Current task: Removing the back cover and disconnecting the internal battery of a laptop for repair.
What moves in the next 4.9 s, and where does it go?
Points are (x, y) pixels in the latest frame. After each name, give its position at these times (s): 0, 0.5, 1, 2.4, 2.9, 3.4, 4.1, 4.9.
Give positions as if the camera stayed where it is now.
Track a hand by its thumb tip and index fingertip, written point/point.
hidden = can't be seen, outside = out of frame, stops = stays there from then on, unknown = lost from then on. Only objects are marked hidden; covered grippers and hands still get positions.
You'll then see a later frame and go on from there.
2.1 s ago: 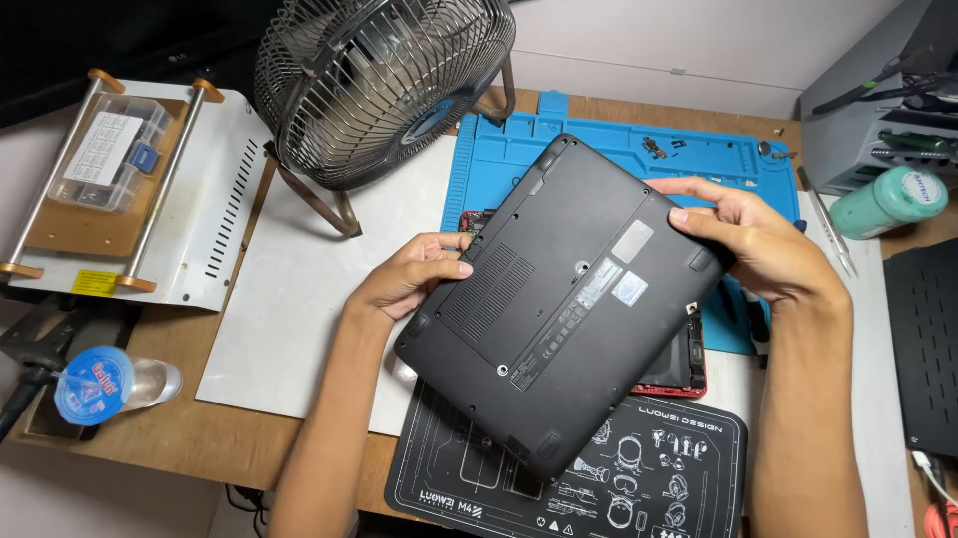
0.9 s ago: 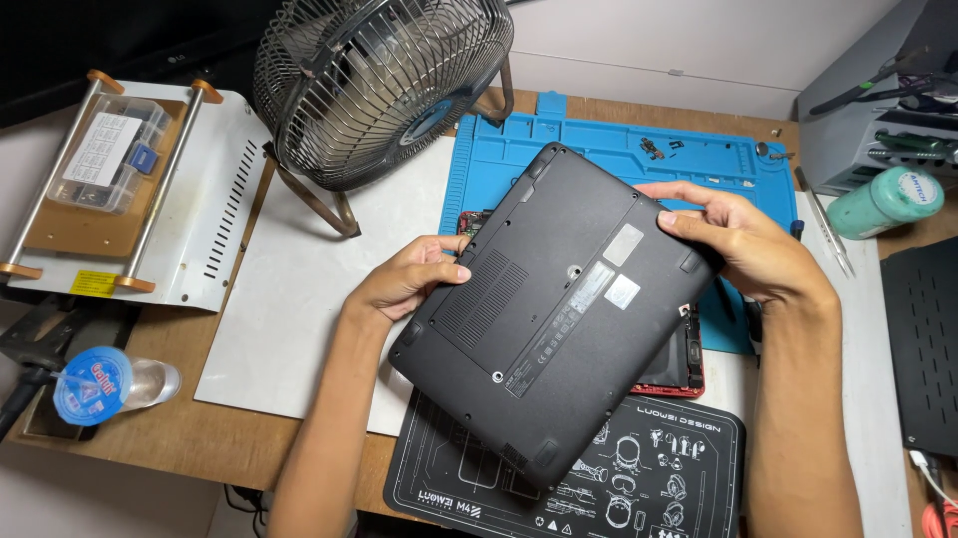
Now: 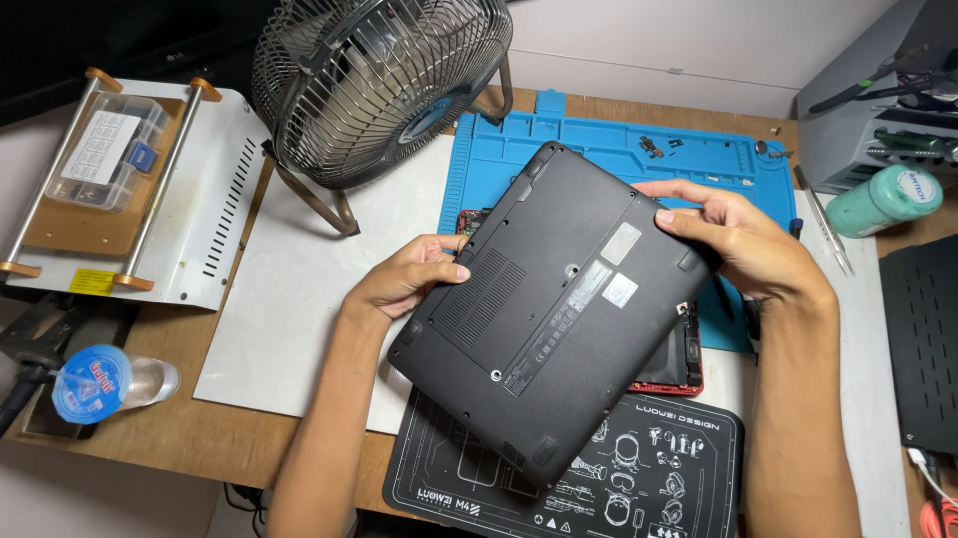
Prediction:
black laptop back cover: (554, 311) (552, 314) (541, 332) (544, 292) (536, 303) (534, 299) (599, 241) (566, 293)
left hand: (468, 275)/(486, 251) (475, 269)/(492, 260) (473, 267)/(495, 247) (469, 243)/(485, 228) (465, 228)/(472, 240) (450, 219)/(461, 237) (473, 284)/(494, 223) (426, 304)/(476, 288)
right hand: (657, 218)/(629, 193) (656, 222)/(627, 194) (636, 226)/(606, 204) (650, 208)/(631, 180) (645, 209)/(627, 180) (659, 204)/(646, 170) (710, 182)/(686, 137) (772, 376)/(800, 334)

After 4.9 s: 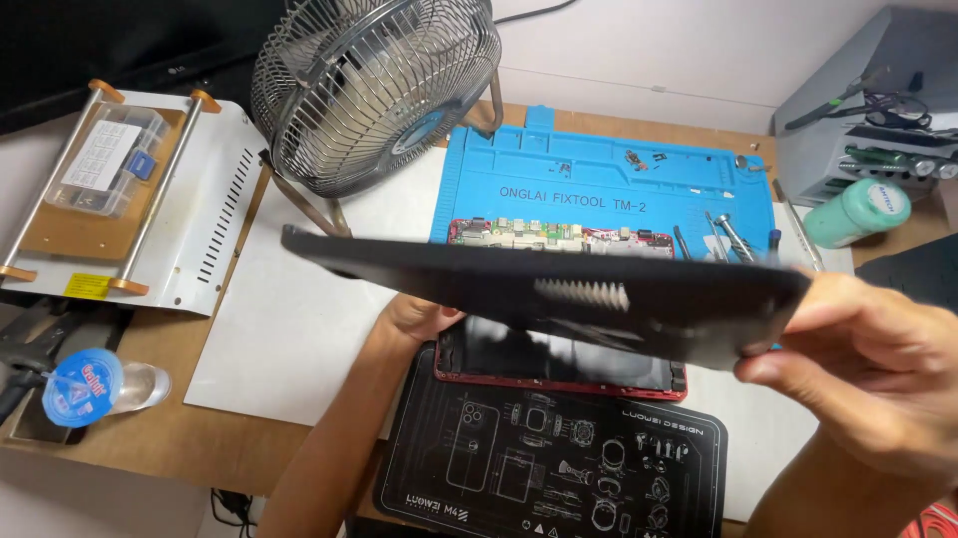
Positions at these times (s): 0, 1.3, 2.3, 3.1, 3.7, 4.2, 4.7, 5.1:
black laptop back cover: (554, 296) (523, 331) (446, 363) (281, 404) (277, 379) (281, 369) stops
left hand: (420, 308)/(468, 293) (429, 295)/(437, 282) (375, 447)/(387, 426) unknown
right hand: (748, 373)/(772, 333) (606, 419)/(583, 422) (515, 406)/(512, 408) (379, 415)/(354, 429) (366, 413)/(356, 415) (359, 407)/(351, 410) (356, 419)/(345, 415) (377, 424)/(343, 417)

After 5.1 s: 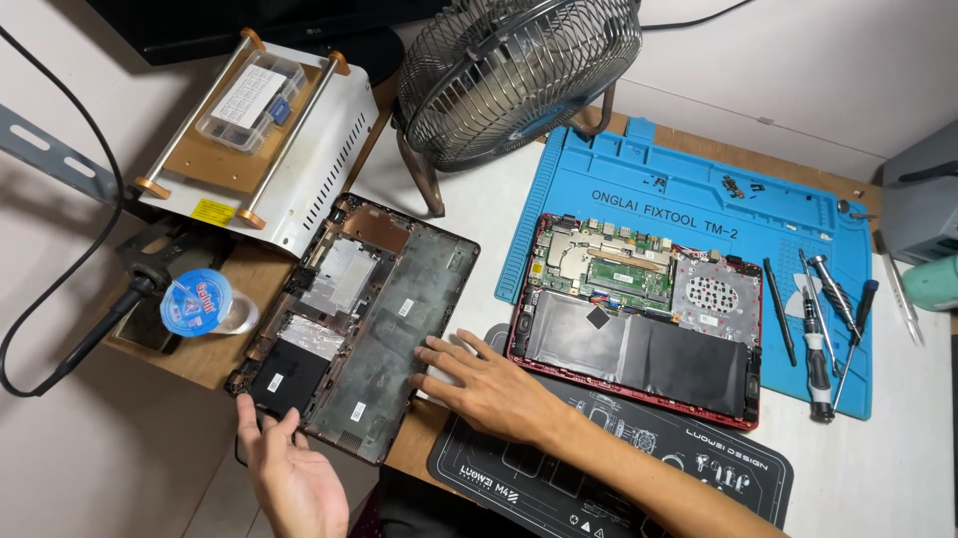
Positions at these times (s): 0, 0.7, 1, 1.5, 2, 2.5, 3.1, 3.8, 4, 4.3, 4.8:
black precision screwdriver with silver cap: (835, 296) (835, 296) (835, 296) (835, 296) (835, 296) (835, 296) (834, 287) (933, 290) (946, 304) (899, 331) (854, 321)
thin metal spudger: (819, 311) (819, 311) (819, 311) (819, 311) (819, 311) (819, 311) (819, 311) (819, 311) (819, 311) (819, 311) (823, 286)
left hand: (289, 416)/(236, 398) (468, 325)/(471, 289) (576, 266)/(584, 246) (608, 215)/(599, 222) (608, 212)/(598, 226) (601, 206)/(600, 218) stops
right hand: (448, 394)/(418, 380) (508, 327)/(501, 299) (616, 305)/(614, 285) (667, 321)/(665, 306) (669, 322)/(666, 313) (864, 308)/(865, 295) (833, 303)/(847, 285) outside (934, 309)/outside (897, 328)/(897, 323) (843, 324)/(850, 338)

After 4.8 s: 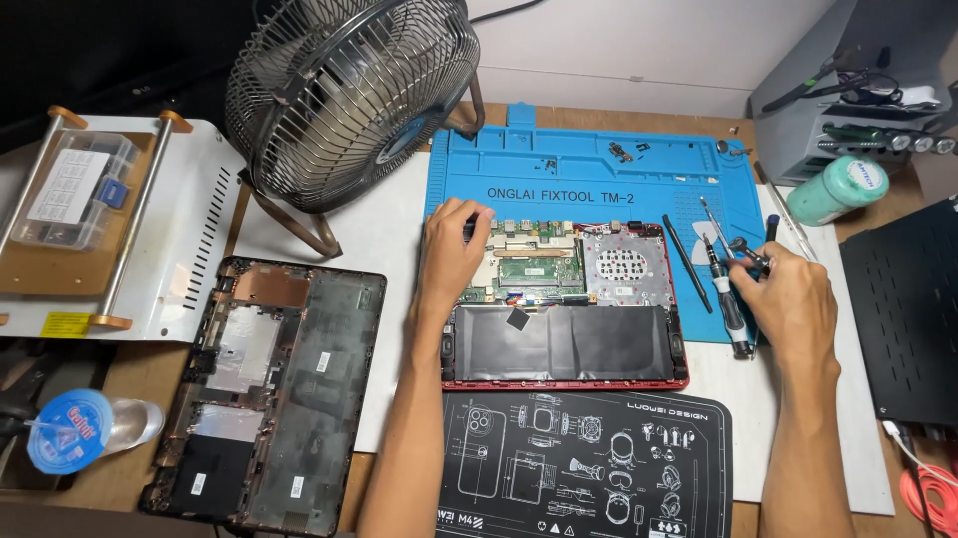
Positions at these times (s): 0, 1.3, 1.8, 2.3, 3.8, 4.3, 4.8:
black precision screwdriver with silver cap: (753, 259) (779, 263) (777, 265) (777, 267) (780, 266) (806, 254) (840, 256)
thin metal spudger: (718, 233) (744, 231) (743, 239) (743, 227) (702, 206) (683, 210) (748, 183)
slim screwdriver with blue-capped black handle: (771, 230) (771, 230) (771, 230) (754, 228) (738, 207) (789, 183) (838, 180)
left hand: (488, 214)/(491, 224) (487, 214)/(493, 220) (487, 214)/(491, 225) (486, 215)/(492, 226) (722, 235)/(709, 245) (718, 218)/(706, 226) (744, 228)/(731, 212)
right hand: (743, 265)/(753, 276) (742, 264)/(771, 281) (741, 274)/(767, 294) (753, 277)/(771, 298) (730, 272)/(739, 277) (755, 252)/(758, 257) (805, 246)/(810, 251)

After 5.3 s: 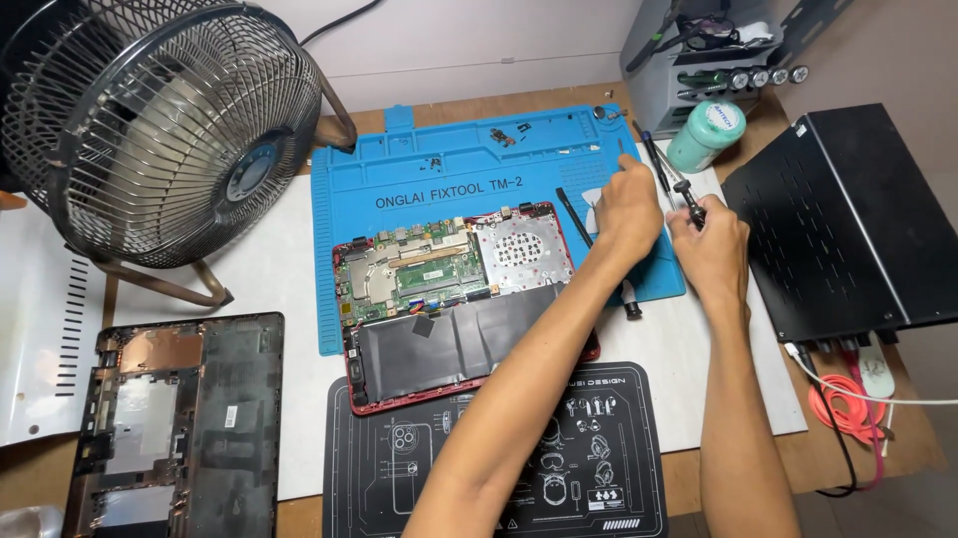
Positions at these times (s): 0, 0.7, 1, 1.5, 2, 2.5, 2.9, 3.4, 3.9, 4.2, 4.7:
black precision screwdriver with silver cap: (693, 208) (678, 214) (676, 215) (677, 214) (652, 190) (619, 224) (613, 218) (543, 228) (348, 312) (338, 315) (335, 325)
thin metal spudger: (626, 161) (610, 192) stops
slim screwdriver with blue-capped black handle: (659, 167) (645, 170) (636, 173) stops
left hand: (637, 205)/(623, 166) (578, 198)/(563, 188) (433, 190)/(428, 190) (353, 200)/(362, 204) (354, 211)/(362, 214) (353, 214)/(360, 213) (354, 213)/(360, 212) (354, 215)/(358, 207) stops
right hand: (678, 212)/(687, 221) (669, 219)/(682, 222) (669, 221)/(678, 221) (665, 218)/(674, 220) (653, 201)/(657, 191) (610, 215)/(605, 204) (600, 215)/(606, 209) (526, 236)/(534, 214) (349, 326)/(345, 287) (350, 328)/(341, 294) (349, 341)/(341, 315)

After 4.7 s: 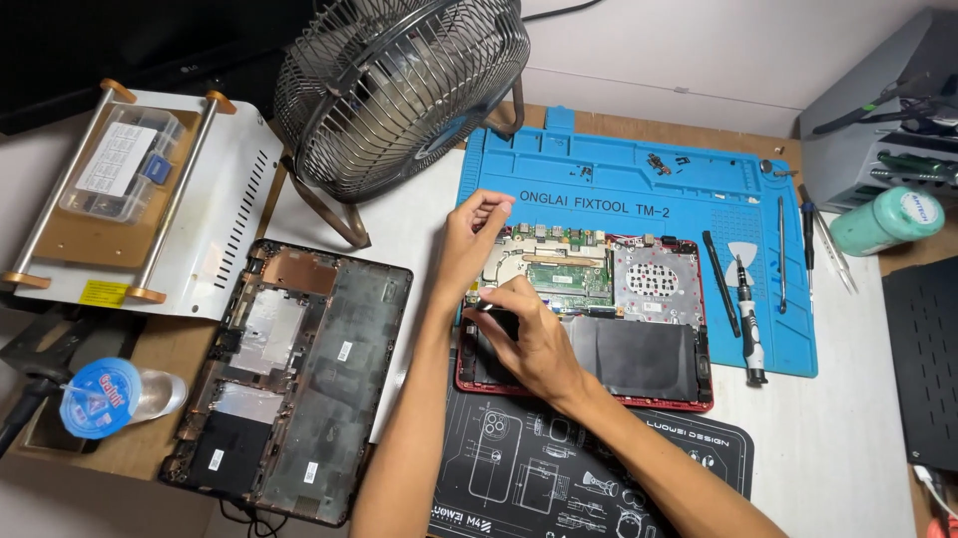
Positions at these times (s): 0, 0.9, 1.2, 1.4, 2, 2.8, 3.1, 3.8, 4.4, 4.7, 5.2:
right hand: (480, 320)/(489, 295) (475, 318)/(478, 288) (476, 317)/(474, 287) (474, 320)/(474, 290) (475, 319)/(474, 287) (477, 317)/(475, 284) (476, 319)/(474, 286) stops

